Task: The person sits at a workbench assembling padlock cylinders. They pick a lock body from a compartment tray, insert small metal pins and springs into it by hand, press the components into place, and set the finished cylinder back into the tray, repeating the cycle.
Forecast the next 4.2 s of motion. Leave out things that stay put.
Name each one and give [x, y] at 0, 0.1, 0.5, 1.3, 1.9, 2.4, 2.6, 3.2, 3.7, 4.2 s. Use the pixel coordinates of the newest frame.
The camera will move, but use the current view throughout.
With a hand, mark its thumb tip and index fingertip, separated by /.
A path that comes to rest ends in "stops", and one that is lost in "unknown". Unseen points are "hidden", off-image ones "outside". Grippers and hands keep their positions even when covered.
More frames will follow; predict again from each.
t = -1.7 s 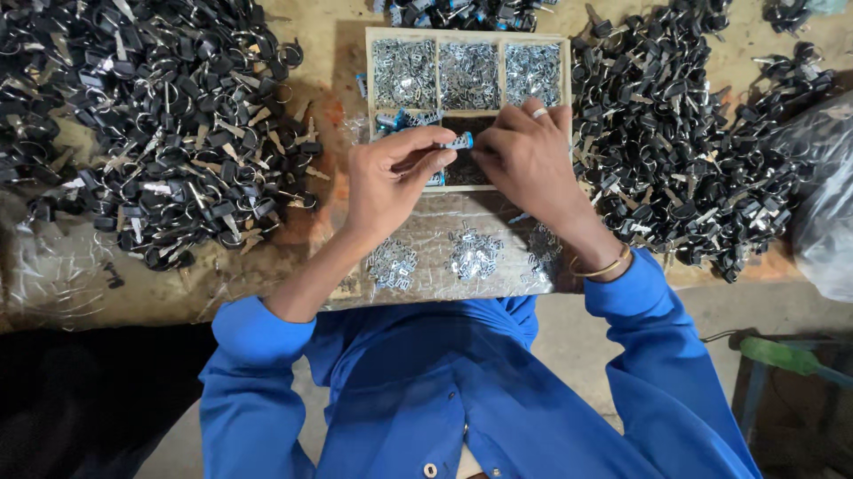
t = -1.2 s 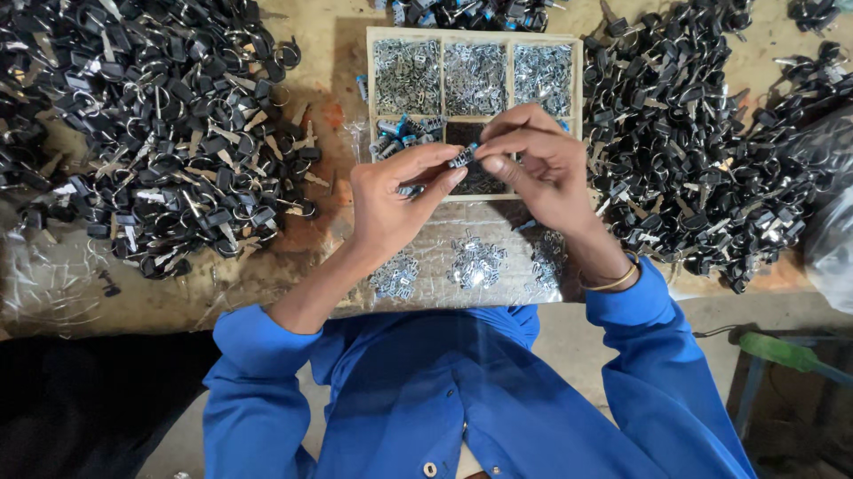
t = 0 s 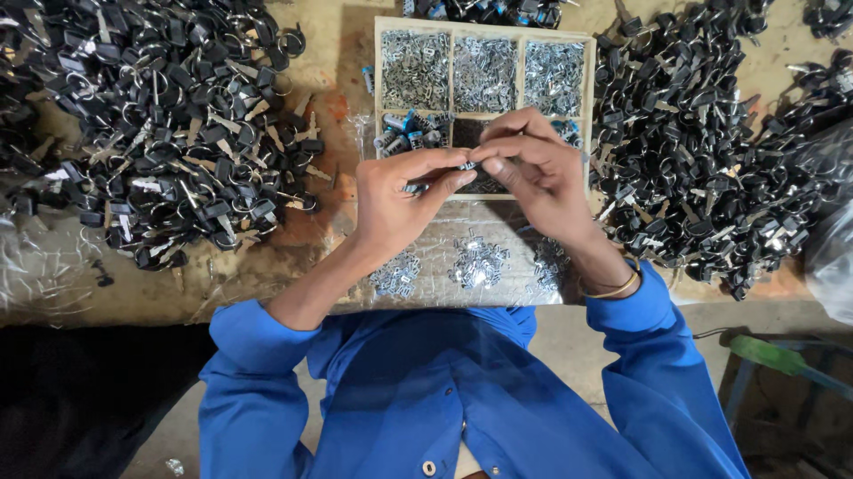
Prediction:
right hand: [486, 163]/[479, 153] [484, 165]/[476, 153] [492, 165]/[483, 144] [497, 151]/[500, 141] [482, 167]/[489, 153] [481, 172]/[485, 159] [485, 178]/[485, 165] [488, 183]/[493, 170] [488, 173]/[490, 162] [490, 146]/[497, 142]

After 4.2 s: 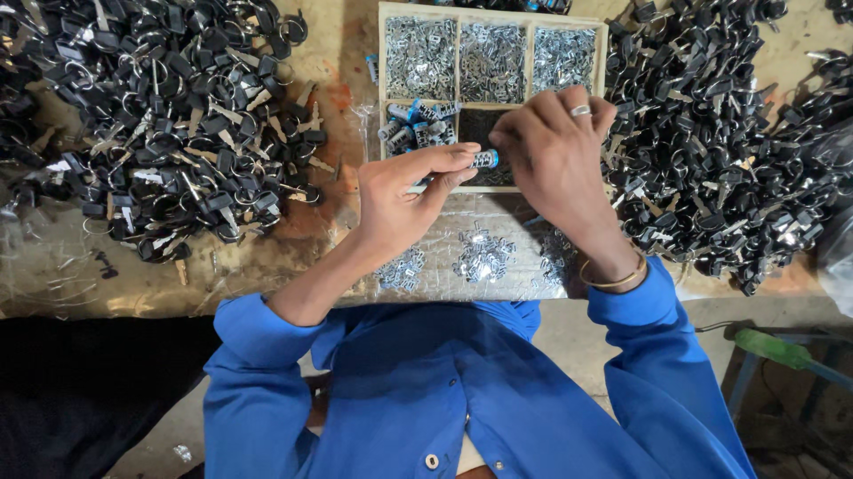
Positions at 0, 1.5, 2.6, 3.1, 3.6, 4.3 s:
grey lock cylinder with blue cap: [484, 160] [477, 160] [481, 157] [477, 163] [478, 174] [475, 264]
left hand: [462, 165]/[467, 152] [463, 169]/[463, 158] [460, 170]/[461, 162] [464, 172]/[463, 161] [462, 180]/[462, 174] [455, 276]/[449, 265]
right hand: [496, 138]/[503, 134] [488, 162]/[483, 146] [522, 149]/[498, 129] [539, 160]/[493, 152] [488, 177]/[487, 161] [547, 235]/[558, 223]

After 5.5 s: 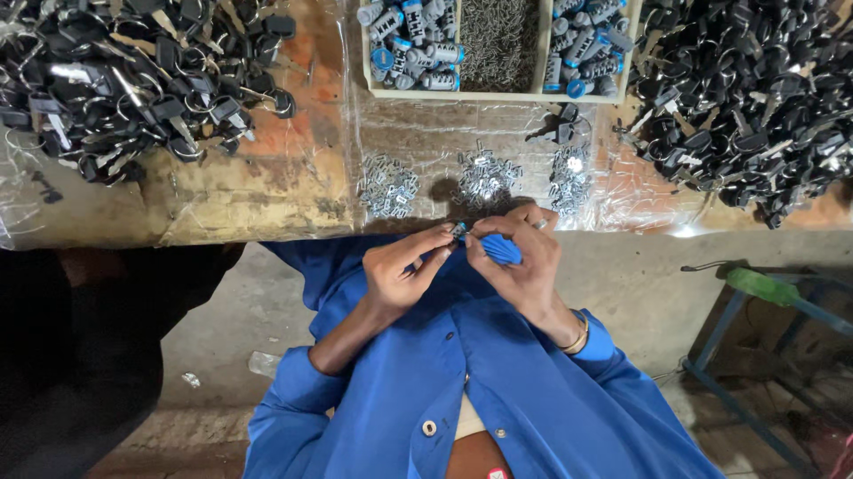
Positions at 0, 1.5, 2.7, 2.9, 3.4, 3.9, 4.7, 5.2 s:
grey lock cylinder with blue cap: [458, 230] [440, 227] [443, 227] [430, 232] [408, 231] [450, 229] stops
left hand: [447, 248]/[445, 232] [433, 242]/[429, 226] [437, 243]/[429, 231] [429, 246]/[418, 236] [408, 243]/[393, 236] [442, 244]/[435, 229] stops
right hand: [467, 241]/[478, 227] [464, 239]/[467, 232] [450, 235]/[468, 235] [435, 240]/[449, 235] [450, 238]/[445, 231] [464, 241]/[473, 234] [517, 237]/[539, 212] [522, 240]/[527, 234]

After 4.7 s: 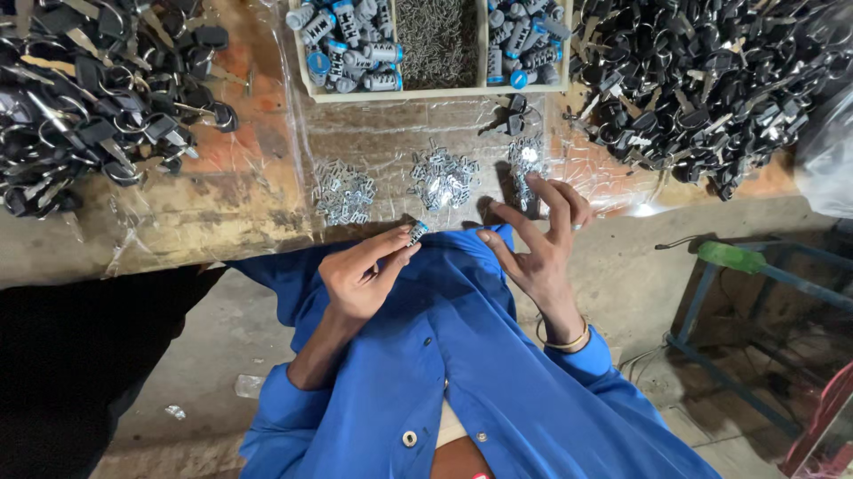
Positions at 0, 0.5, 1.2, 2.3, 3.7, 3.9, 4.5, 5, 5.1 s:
grey lock cylinder with blue cap: [417, 233] [416, 232] [419, 229] [380, 231] [383, 235] [387, 233] [398, 236] [413, 255] [412, 263]
left hand: [410, 248]/[401, 234] [410, 247]/[401, 233] [410, 246]/[407, 234] [373, 249]/[364, 236] [382, 249]/[371, 238] [385, 250]/[372, 236] [389, 254]/[384, 243] [405, 267]/[398, 249] [412, 278]/[403, 256]
right hand: [481, 230]/[500, 202] [487, 232]/[490, 225] [426, 245]/[434, 239] [391, 249]/[395, 238] [401, 244]/[396, 235] [396, 249]/[395, 239] [408, 252]/[417, 236] [424, 269]/[415, 245] [424, 272]/[416, 251]

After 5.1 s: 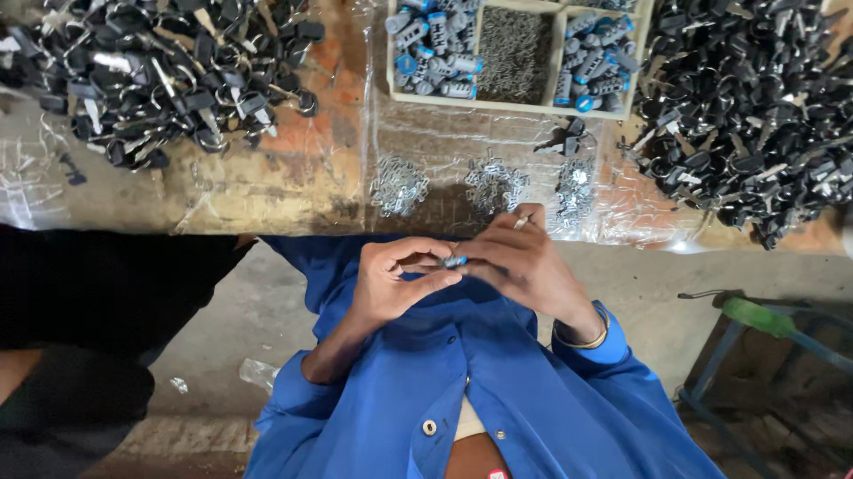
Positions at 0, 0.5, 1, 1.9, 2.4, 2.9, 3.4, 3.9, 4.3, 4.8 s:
grey lock cylinder with blue cap: [453, 262] [444, 246] [446, 243] [521, 252] hidden hidden hidden hidden hidden hidden
grey lock cylinder with blue cap: hidden hidden outside outside outside outside outside [485, 19] [474, 27] [469, 37]
black-headed keys on a ring: [566, 138] [566, 138] [589, 218] [551, 233] hidden hidden hidden hidden hidden hidden
black-headed keys on a ring: hidden hidden hidden hidden hidden hidden hidden hidden [736, 144] [716, 173]
left hand: [451, 276]/[445, 254] [440, 250]/[408, 257] [438, 242]/[398, 252] [439, 284]/[416, 274] [359, 97]/[356, 77] outside outside [488, 36]/outside [473, 43]/[479, 10] [468, 50]/[472, 17]
right hand: [464, 272]/[461, 250] [496, 224]/[500, 197] [593, 220]/[612, 204] [574, 226]/[558, 220] [681, 150]/[717, 127] [665, 161]/[693, 162] [691, 167]/[707, 164] [699, 134]/[731, 112] [721, 135]/[745, 111] [693, 149]/[701, 170]

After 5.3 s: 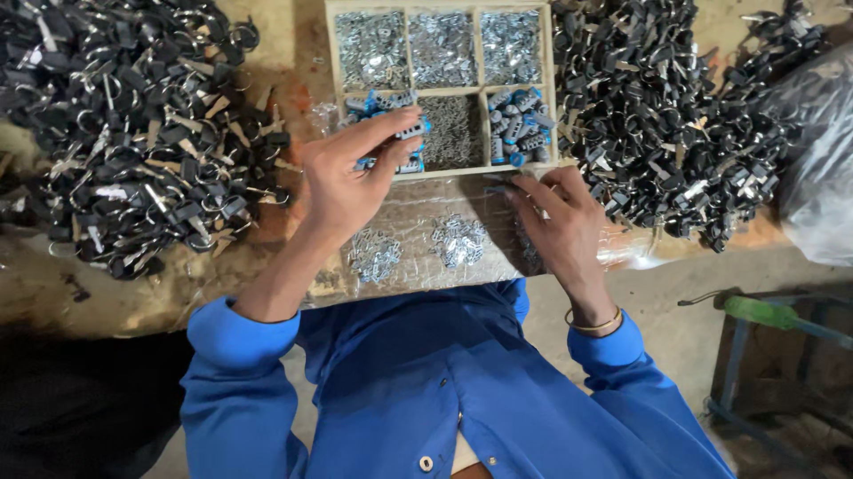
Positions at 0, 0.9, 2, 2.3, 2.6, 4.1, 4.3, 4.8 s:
left hand: [414, 141]/[410, 113] [419, 141]/[418, 112] [424, 153]/[416, 130] [427, 151]/[419, 129] [423, 147]/[419, 127] [427, 155]/[413, 136] stops
right hand: [507, 194]/[515, 180] [453, 119]/[457, 105] [446, 133]/[442, 126] [447, 132]/[443, 125] [445, 135]/[442, 128] stops

